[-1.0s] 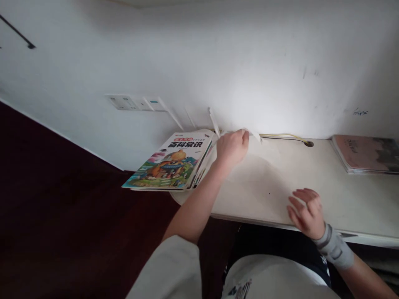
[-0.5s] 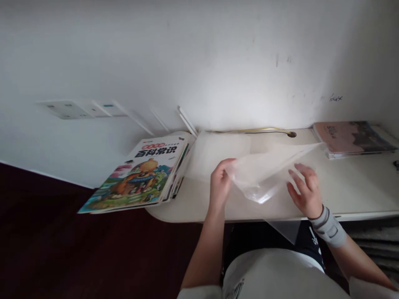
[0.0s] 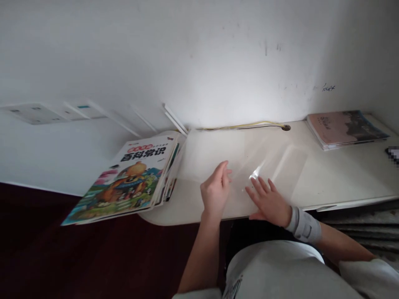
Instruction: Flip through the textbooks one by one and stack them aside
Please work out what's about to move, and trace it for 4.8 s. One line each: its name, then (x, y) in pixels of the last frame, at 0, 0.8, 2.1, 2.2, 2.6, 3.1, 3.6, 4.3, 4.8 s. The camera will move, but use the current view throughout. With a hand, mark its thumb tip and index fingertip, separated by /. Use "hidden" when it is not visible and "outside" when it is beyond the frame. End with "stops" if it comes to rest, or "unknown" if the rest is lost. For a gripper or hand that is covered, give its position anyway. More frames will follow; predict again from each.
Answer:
clear plastic book cover: (265, 179) (249, 169) (256, 168) stops
encyclopedia textbook with cartoon house cover: (127, 179) (127, 179) (112, 155) (111, 153) (192, 126) (231, 163) (236, 164) (237, 171) (237, 169)
left hand: (225, 171)/(229, 163) (197, 165)/(197, 162) unknown
right hand: (251, 215)/(247, 186) (311, 199)/(297, 191) (300, 189)/(301, 177) (300, 189)/(300, 177) (300, 188)/(300, 177) (300, 187)/(299, 177) (300, 187)/(300, 177) (308, 190)/(307, 179) (311, 186)/(312, 174)

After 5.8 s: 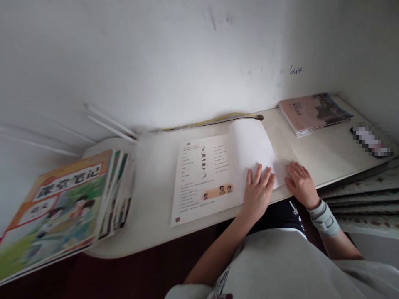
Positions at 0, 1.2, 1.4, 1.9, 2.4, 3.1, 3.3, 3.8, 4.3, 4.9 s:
clear plastic book cover: (228, 169) (232, 171) stops
encyclopedia textbook with cartoon house cover: (224, 172) (232, 176) (229, 176) (230, 175) (235, 174) (236, 177) stops
left hand: (270, 185)/(275, 176) (274, 190)/(277, 183) (273, 190)/(273, 184) (271, 190)/(271, 189) (250, 201)/(257, 184) (252, 207)/(259, 197) (259, 212)/(263, 201) (259, 132)/(257, 133) (255, 135)/(258, 136) (266, 140)/(268, 131)
right hand: (288, 178)/(285, 167) (274, 142)/(274, 141) (271, 137)/(269, 134) (275, 135)/(270, 127) (269, 144)/(264, 139) (268, 144)/(263, 140) (268, 144)/(264, 139) (266, 144)/(264, 140) (268, 143)/(265, 138) (270, 141)/(266, 136)

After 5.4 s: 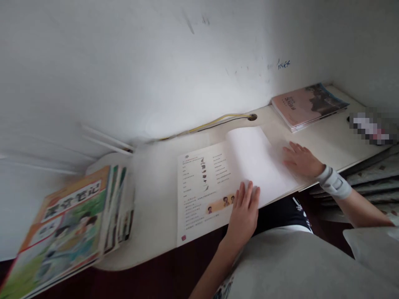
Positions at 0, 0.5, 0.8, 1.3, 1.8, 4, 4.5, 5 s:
clear plastic book cover: (229, 174) (231, 173) (233, 172) (235, 170) (237, 169) hidden hidden hidden
encyclopedia textbook with cartoon house cover: (231, 180) (230, 179) (233, 176) (237, 173) (238, 172) (241, 170) (241, 168) (239, 173)
left hand: (251, 206)/(259, 188) (254, 201)/(263, 190) (256, 197)/(266, 187) (262, 194)/(270, 185) (257, 194)/(265, 180) unknown
right hand: (284, 160)/(284, 148) (286, 176)/(288, 158) (287, 176)/(288, 157) (286, 176)/(289, 157) (289, 176)/(293, 157) (238, 214)/(236, 183) (237, 214)/(237, 183) (233, 220)/(233, 189)

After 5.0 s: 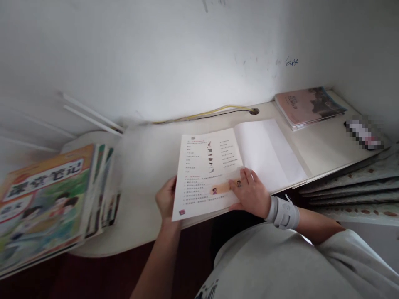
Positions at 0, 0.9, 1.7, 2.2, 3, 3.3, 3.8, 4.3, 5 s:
encyclopedia textbook with cartoon house cover: (238, 165) (242, 163) (244, 156) (274, 155) (275, 152) (275, 152) (270, 153) (267, 151) (264, 154)
right hand: (228, 211)/(230, 180) (241, 172)/(243, 155) (248, 159)/(249, 149) (291, 139)/(290, 133) (296, 145)/(296, 145) (294, 145)/(294, 146) (263, 155)/(257, 136) (231, 166)/(229, 151) (227, 147)/(226, 130)

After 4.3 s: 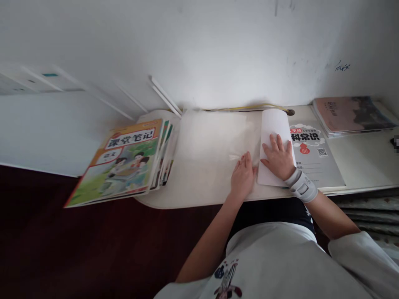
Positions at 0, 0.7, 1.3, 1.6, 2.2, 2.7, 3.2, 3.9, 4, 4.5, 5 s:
clear plastic book cover: (284, 152) (280, 153) (277, 154) (278, 153) (279, 155) (279, 155) (279, 156) (278, 158) (277, 158) (278, 158) (274, 155)
encyclopedia textbook with cartoon house cover: (299, 152) (294, 155) (294, 155) (294, 155) (295, 157) (295, 158) (295, 159) (296, 159) (295, 159) (292, 155) (288, 153)
left hand: (254, 168)/(250, 153) (252, 170)/(252, 159) (247, 171)/(252, 160) (247, 171)/(252, 160) (249, 170)/(250, 159) (251, 170)/(250, 158) (250, 169)/(246, 154) (249, 168)/(239, 151) (248, 168)/(238, 151) (278, 195)/(277, 179) (269, 193)/(274, 185)
right hand: (262, 159)/(263, 145) (261, 141)/(263, 125) (266, 141)/(269, 133) (267, 144)/(269, 135) (269, 147)/(270, 137) (273, 149)/(269, 141) (274, 150)/(269, 144) (276, 151)/(271, 144) (277, 151)/(272, 143) (265, 138)/(266, 129) (268, 147)/(269, 132)

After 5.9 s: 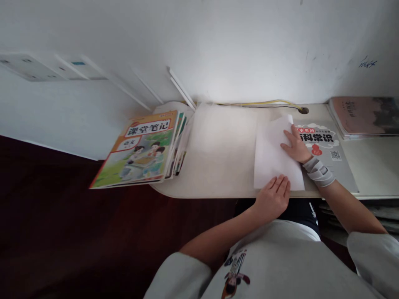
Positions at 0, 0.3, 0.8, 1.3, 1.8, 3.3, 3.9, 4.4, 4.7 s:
encyclopedia textbook with cartoon house cover: (300, 155) (301, 156) (298, 156) (298, 157) (296, 156) (291, 159) (290, 159) (289, 160) (303, 160)
left hand: (284, 193)/(289, 184) (284, 195)/(289, 185) (289, 198)/(293, 188) (291, 197)/(296, 187) (288, 196)/(294, 186) (280, 198)/(285, 189) (275, 196)/(278, 186) (226, 174)/(227, 174) (288, 176)/(288, 177)
right hand: (280, 145)/(283, 130) (280, 146)/(281, 133) (279, 147)/(281, 131) (281, 150)/(281, 133) (278, 152)/(279, 135) (269, 162)/(271, 143) (273, 175)/(275, 155) (280, 195)/(280, 174) (298, 191)/(292, 175)

